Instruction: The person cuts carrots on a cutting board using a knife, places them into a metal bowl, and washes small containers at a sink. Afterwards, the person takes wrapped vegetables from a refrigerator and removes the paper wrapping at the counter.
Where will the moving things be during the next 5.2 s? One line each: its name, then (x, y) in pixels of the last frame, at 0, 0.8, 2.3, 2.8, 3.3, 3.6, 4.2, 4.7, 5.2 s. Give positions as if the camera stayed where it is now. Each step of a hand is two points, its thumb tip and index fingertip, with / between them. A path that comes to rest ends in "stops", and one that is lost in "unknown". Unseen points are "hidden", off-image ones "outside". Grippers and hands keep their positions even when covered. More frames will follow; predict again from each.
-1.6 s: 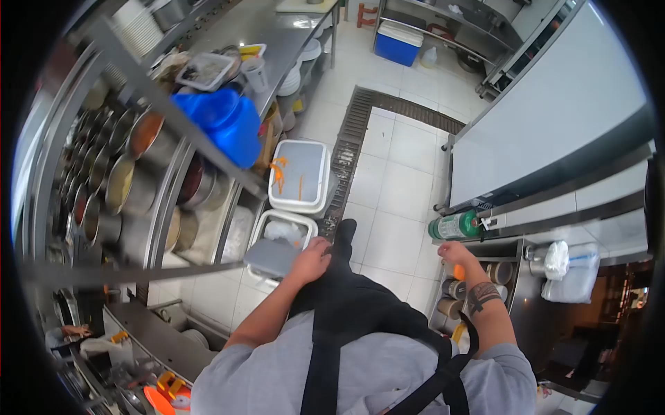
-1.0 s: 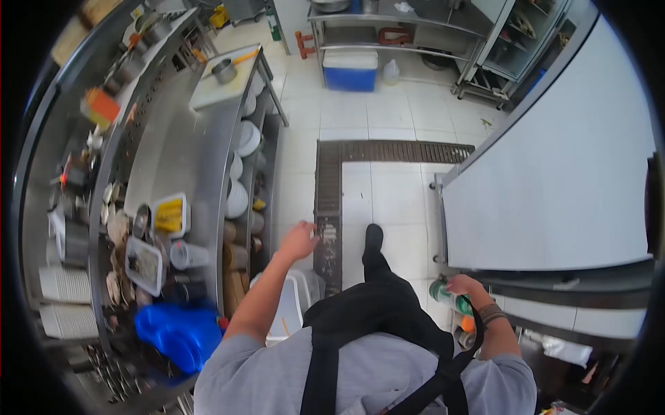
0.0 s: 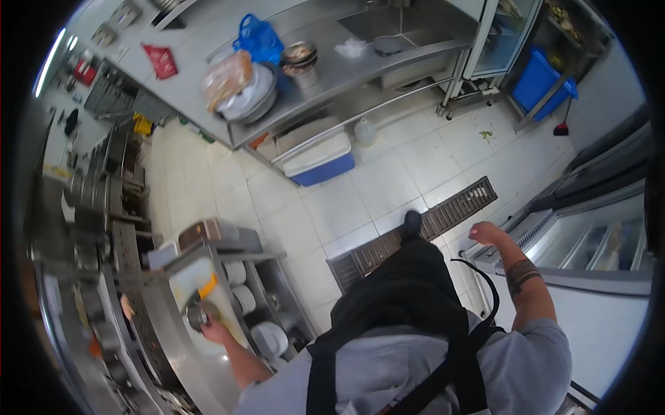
small steel cup: (201, 315) (374, 47) (378, 9) (375, 7) (379, 4) (377, 9) (377, 5) (377, 0) (398, 23)
left hand: (207, 312)/(205, 318) (367, 49)/(364, 57) (374, 3)/(364, 4) (367, 1)/(368, 5) (369, 1)/(374, 3) (368, 3)/(373, 7) (368, 1)/(374, 4) (383, 4)/outside (405, 21)/(389, 12)
right hand: (470, 236)/(471, 235) (464, 102)/(465, 104) (380, 9)/(377, 11) (381, 11)/(375, 16) (371, 3)/(374, 9) (388, 15)/(378, 13) (382, 17)/(378, 19) (374, 4)/(374, 6) (395, 23)/(396, 29)

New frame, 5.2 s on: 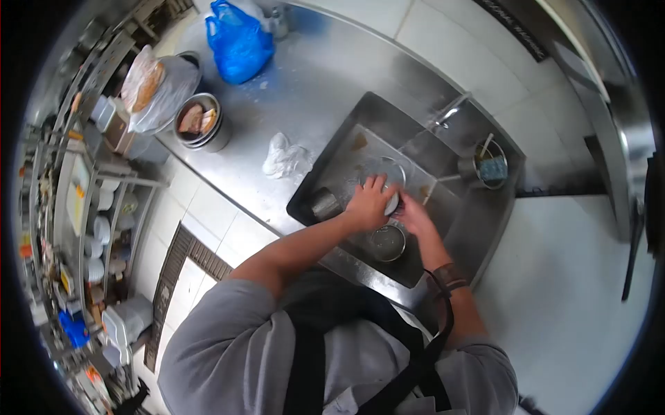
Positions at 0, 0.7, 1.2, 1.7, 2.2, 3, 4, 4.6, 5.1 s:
small steel cup: (390, 201) (407, 175) (169, 119) (93, 241) (68, 244) hidden hidden hidden hidden
left hand: (386, 220)/(395, 183) (201, 257)/(196, 242) (167, 283)/(163, 276) (92, 249)/(97, 247) (74, 245)/(72, 248) (130, 248)/(131, 246) (350, 328)/(346, 324) (304, 345)/(307, 339) (416, 368)/(412, 362)
right hand: (400, 192)/(393, 194) (427, 174)/(416, 166) (158, 91)/(157, 99) (84, 229)/(88, 229) (171, 193)/(176, 192) (232, 346)/(242, 348) outside (362, 412)/(361, 410) (410, 409)/(407, 408)

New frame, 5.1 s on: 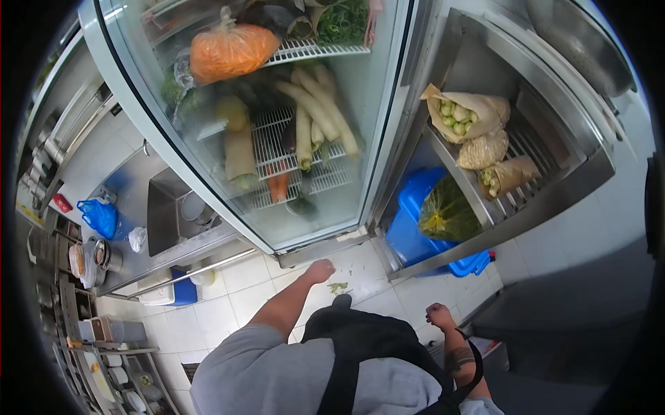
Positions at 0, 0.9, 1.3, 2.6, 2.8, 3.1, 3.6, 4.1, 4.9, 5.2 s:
glass refrigerator door: (275, 114) (263, 118) (268, 123) (126, 282) (122, 272) (105, 262) (96, 241) (105, 228) stops
left hand: (333, 269)/(330, 270) (437, 75)/(407, 51) (435, 76)/(411, 72) outside/(139, 408) outside unknown
right hand: (427, 310)/(425, 312) (463, 290)/(463, 289) (461, 298)/(464, 300) (346, 277)/(352, 274) (322, 243)/(324, 240) (287, 175)/(284, 174) (294, 81)/(289, 63) (283, 88)/(283, 81) (276, 100)/(275, 86) (275, 101)/(274, 88)

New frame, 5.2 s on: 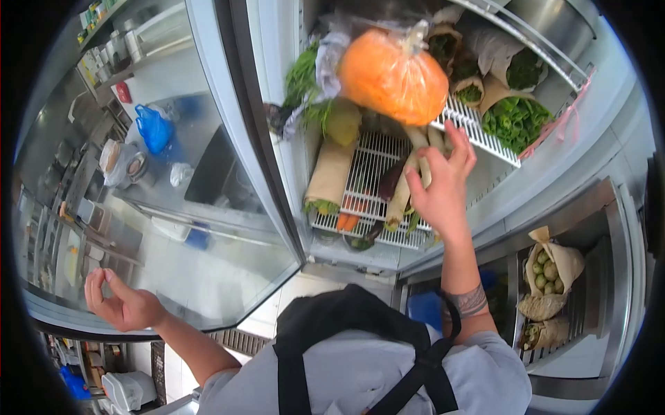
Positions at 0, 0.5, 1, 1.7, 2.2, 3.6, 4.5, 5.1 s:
glass refrigerator door: (146, 187) (161, 200) (144, 180) (133, 199) (124, 222) stops
bag of shredded carrots: (393, 76) (393, 76) (393, 76) (412, 86) (415, 87) (439, 90) (451, 95) (454, 98)
clear plastic bag of dark produce: (369, 19) (369, 19) (369, 19) (369, 19) (396, 21) (373, 165) (381, 152) (381, 152)
paper-wrapped bundle of pale green stalks: hidden hidden hidden (368, 56) (368, 56) (368, 56) (384, 62) (362, 36)
left hand: (104, 272)/(98, 271) (104, 273)/(98, 273) (108, 271)/(103, 270) (108, 272)/(102, 270) (365, 56)/(379, 29) (368, 201)/(374, 191) (406, 36)/(394, 23) (394, 45)/(383, 23)
right hand: (415, 170)/(424, 155) (424, 171)/(427, 163) (410, 129)/(447, 90) (449, 108)/(461, 100) (447, 113)/(459, 106) (469, 110)/(470, 103) (486, 112)/(490, 111) (486, 114)/(490, 111)

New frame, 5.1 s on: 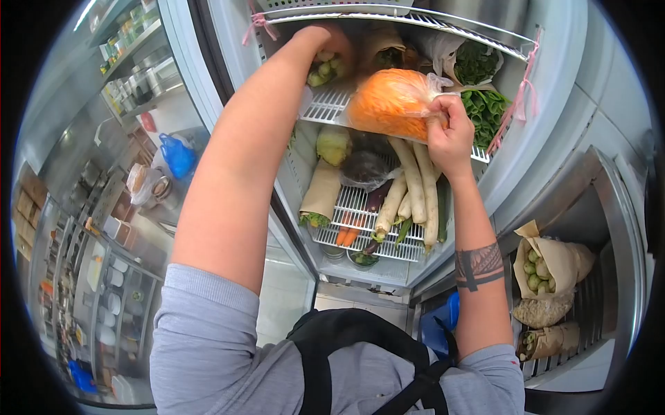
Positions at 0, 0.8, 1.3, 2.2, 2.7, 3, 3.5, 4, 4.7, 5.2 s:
bag of shredded carrots: (395, 103) (394, 101) (391, 101) (369, 86) (374, 89) (406, 98) stops
paper-wrapped bundle of pale green stalks: (327, 65) (340, 51) (328, 57) (312, 73) (301, 193) (323, 234) (353, 359) outside (287, 388) (149, 329)
left hand: (351, 68)/(345, 51) (353, 65)/(353, 41) (342, 60)/(344, 51) (310, 64)/(309, 63) (288, 259)/(270, 200) (326, 303)/(312, 274) outside/(361, 408) outside outside (162, 368)/(145, 355)
right hand: (431, 111)/(434, 108) (432, 116)/(432, 105) (425, 111)/(431, 105) (378, 105)/(388, 87) (384, 108)/(392, 87) (333, 257)/(318, 232) (363, 365)/(345, 356) outside/(454, 412) outside/(289, 393) (164, 348)/(160, 336)

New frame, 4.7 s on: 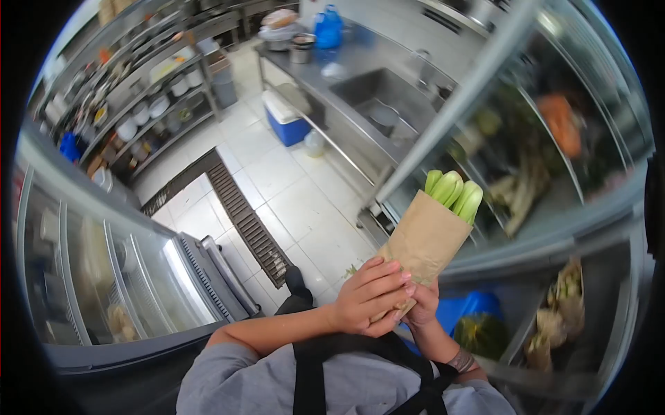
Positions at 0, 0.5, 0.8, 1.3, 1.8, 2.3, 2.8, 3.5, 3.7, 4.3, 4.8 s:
orange-handled knife: hidden (176, 58) (176, 58) (176, 58) (176, 58) (173, 56) (181, 55) (213, 52) (214, 53) stops
paper-wrapped bundle of pale green stalks: (424, 239) (258, 109) (219, 81) (164, 81) (136, 86) (121, 90) (123, 94) stops
left hand: (396, 310)/(409, 291) (246, 149)/(243, 123) (220, 101)/(198, 82) (172, 85)/(153, 86) (136, 86)/(130, 92) (123, 90)/(115, 94) (126, 96)/(120, 97) (174, 65)/(167, 64) (193, 45)/(192, 42) (175, 55)/(175, 56) (174, 56)/(174, 56)
right hand: (407, 285)/(408, 251) (261, 137)/(258, 127) (219, 92)/(217, 90) (164, 82)/(163, 85) (160, 73)/(163, 76) (175, 60)/(177, 56) (184, 56)/(186, 54) (212, 52)/(215, 54) (214, 51)/(215, 54) (221, 57)/(221, 60) (219, 53)/(220, 53)

